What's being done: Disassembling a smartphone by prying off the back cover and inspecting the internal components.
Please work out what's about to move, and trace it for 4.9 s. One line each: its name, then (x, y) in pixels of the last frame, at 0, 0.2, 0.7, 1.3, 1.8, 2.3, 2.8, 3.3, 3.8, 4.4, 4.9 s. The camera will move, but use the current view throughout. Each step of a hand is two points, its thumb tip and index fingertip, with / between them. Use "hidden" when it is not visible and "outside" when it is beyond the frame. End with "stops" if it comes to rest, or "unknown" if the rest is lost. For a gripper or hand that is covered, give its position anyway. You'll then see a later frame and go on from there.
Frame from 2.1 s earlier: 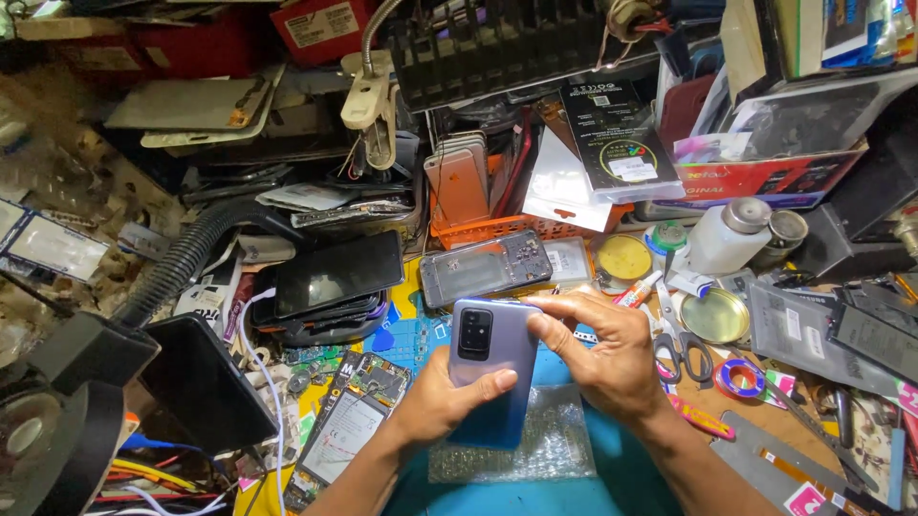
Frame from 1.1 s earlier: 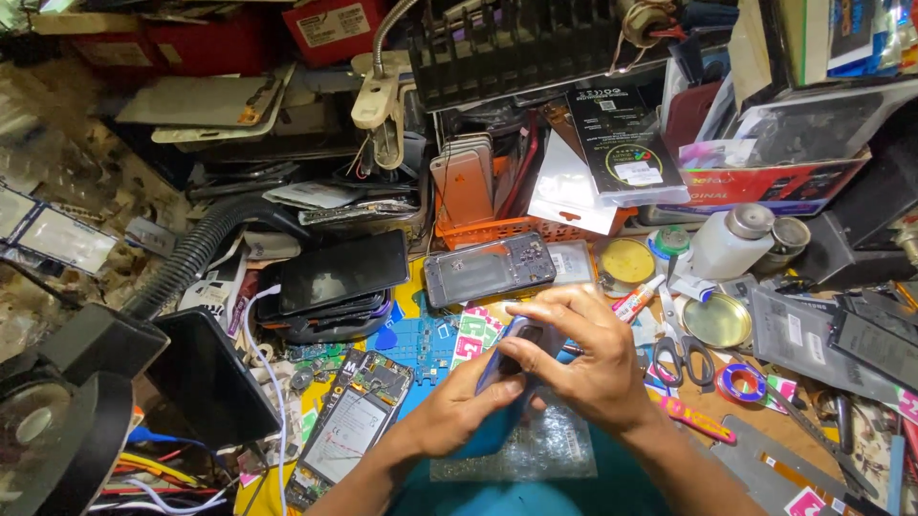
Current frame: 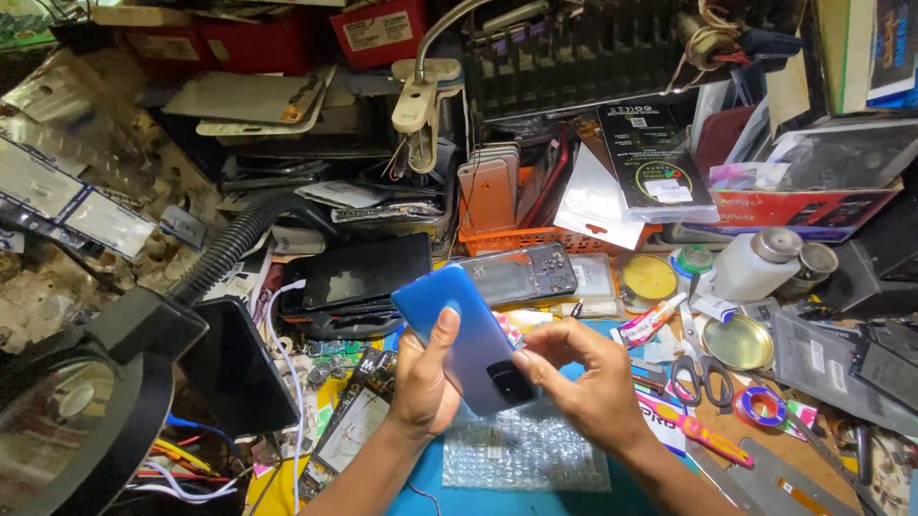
blue gradient smartphone: (465, 341) (492, 361) (515, 381) (515, 384) (511, 388) (510, 390) (506, 386) (517, 388) (517, 376) (532, 385) (523, 398)
left hand: (451, 312)/(467, 309) (488, 334)/(504, 321) (526, 359)/(533, 346) (507, 350)/(524, 340) (482, 338)/(501, 341) (484, 338)/(500, 349) (496, 337)/(494, 330) (480, 330)/(507, 343) (509, 361)/(522, 293) (544, 390)/(550, 385) (542, 381)/(557, 388)
right hand: (517, 359)/(524, 347) (526, 351)/(532, 321) (540, 340)/(545, 330) (555, 326)/(547, 324) (543, 339)/(535, 337) (538, 341)/(533, 336) (557, 325)/(535, 319) (549, 334)/(539, 329) (549, 334)/(541, 324) (518, 356)/(533, 331) (543, 333)/(535, 331)

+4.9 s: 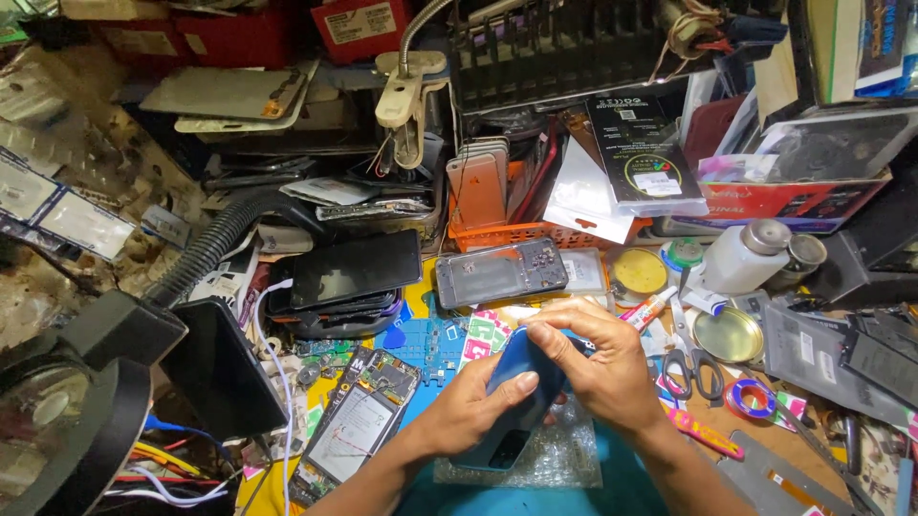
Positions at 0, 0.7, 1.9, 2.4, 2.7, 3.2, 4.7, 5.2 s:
blue gradient smartphone: (514, 397) (493, 370) (510, 356) (525, 390) (521, 388) (512, 384) (521, 388) (527, 395)
left hand: (533, 379)/(548, 386) (487, 337)/(515, 336) (494, 322)/(552, 334) (534, 391)/(568, 362) (536, 383)/(551, 374) (525, 382)/(540, 357) (532, 396)/(541, 375) (537, 406)/(543, 394)
right hand: (533, 331)/(525, 329) (526, 338)/(520, 323) (482, 384)/(551, 262) (547, 324)/(559, 312) (555, 313)/(542, 309) (558, 319)/(547, 316) (560, 328)/(548, 324) (545, 333)/(561, 344)

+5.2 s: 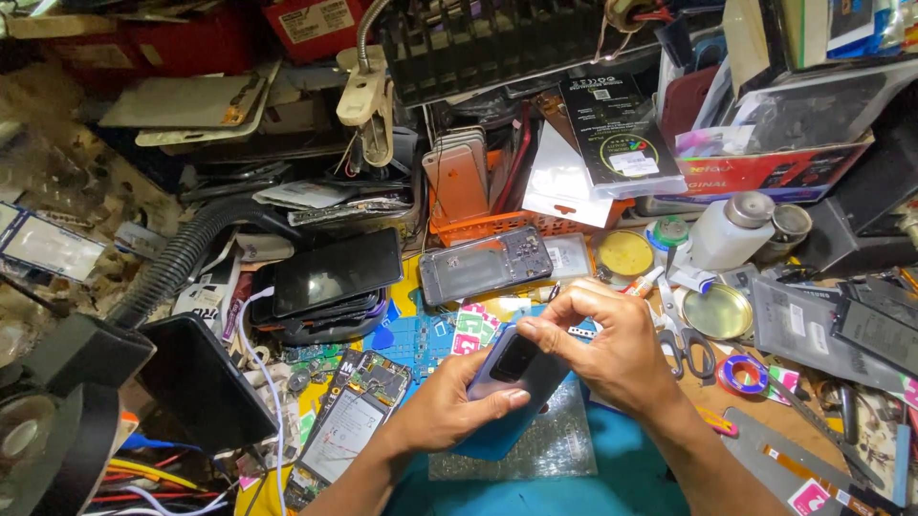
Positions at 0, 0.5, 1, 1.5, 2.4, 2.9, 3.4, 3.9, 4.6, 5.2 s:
blue gradient smartphone: (511, 388) (448, 332) (443, 331) (422, 319) (396, 314) (393, 314) (392, 317) (390, 313) (402, 315) (436, 328)
left hand: (522, 398)/(529, 386) (450, 313)/(450, 292) (454, 322)/(467, 278) (417, 301)/(442, 273) (369, 293)/(404, 253) (371, 289)/(405, 255) (371, 291)/(404, 264) (371, 292)/(400, 254) (405, 302)/(413, 253) (442, 320)/(473, 297)
right hand: (524, 325)/(541, 335) (520, 316)/(511, 314) (494, 339)/(479, 339) (495, 342)/(479, 344) (488, 338)/(477, 350) (468, 384)/(454, 378) (454, 392)/(439, 389) (471, 370)/(480, 318) (482, 368)/(484, 342) (462, 403)/(482, 302)

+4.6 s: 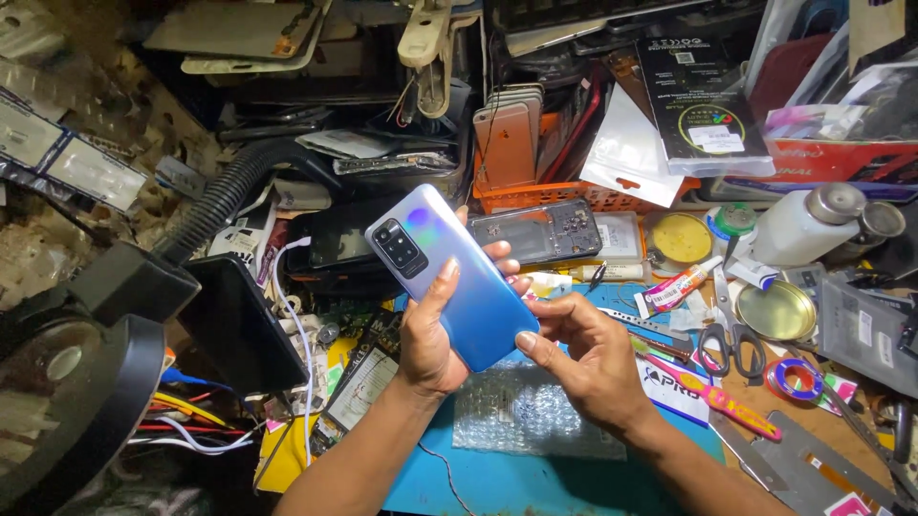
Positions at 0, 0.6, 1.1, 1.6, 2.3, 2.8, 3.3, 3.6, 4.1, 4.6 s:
blue gradient smartphone: (452, 278) (486, 295) (551, 387) (541, 391) (536, 435) stops
black smartphone without back cover: (347, 235) (347, 235) (347, 235) (355, 234) (368, 269) (270, 297) (291, 341) (320, 337) hidden hidden
white charging cable: (303, 337) (303, 337) (303, 337) (313, 375) (330, 442) (369, 453) (391, 466) (428, 443) (359, 400) (286, 452)
left hand: (453, 265)/(461, 215) (487, 288)/(517, 267) (433, 269)/(376, 195) (403, 264)/(371, 193) (466, 287)/(423, 174) (463, 271)/(388, 169) (429, 267)/(418, 182) (338, 233)/(456, 225) (162, 200)/(215, 122) outside
right hand: (522, 341)/(525, 315) (500, 374)/(530, 274) (573, 371)/(540, 353) (533, 364)/(534, 329) (482, 249)/(467, 271) (471, 298)/(449, 268) (456, 312)/(443, 279) (459, 319)/(437, 288) (471, 307)/(454, 271) (454, 326)/(441, 298)

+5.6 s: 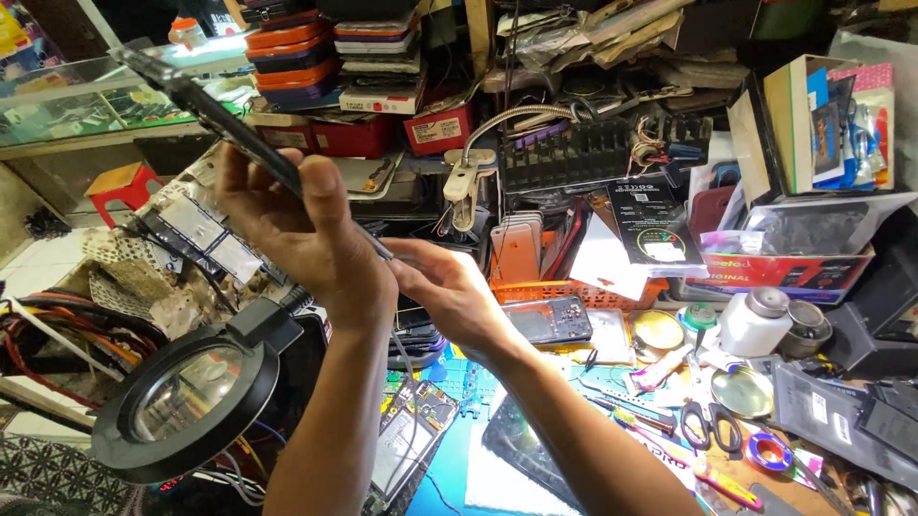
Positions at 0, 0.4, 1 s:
black smartphone without back cover: (247, 143) (288, 193) (368, 165)
white charging cable: (410, 387) (454, 393) (483, 434)
left hand: (315, 169)/(249, 144) (270, 199)/(302, 170) (309, 154)/(409, 137)
right hand: (389, 267)/(376, 243) (396, 266)/(396, 267) (471, 356)/(470, 324)

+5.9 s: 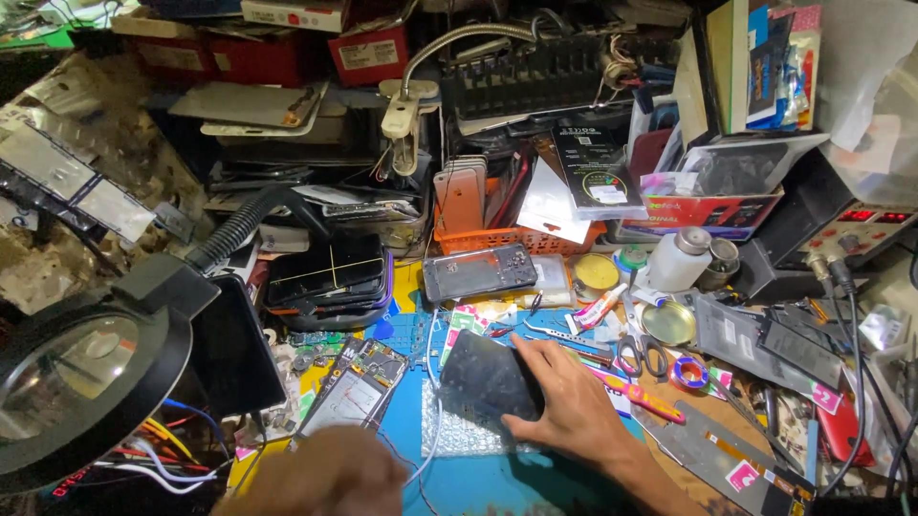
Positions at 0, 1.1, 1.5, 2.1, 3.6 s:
blue gradient smartphone: (495, 384) (478, 304) (485, 311) (479, 305) (492, 363)
left hand: (385, 468)/(347, 409) (437, 281)/(514, 290) (443, 281)/(505, 289) (440, 276)/(498, 279) (487, 338)/(524, 352)
right hand: (502, 422)/(512, 333) (494, 344)/(509, 272) (495, 335)/(501, 289) (494, 333)/(496, 281) (507, 323)/(514, 287)

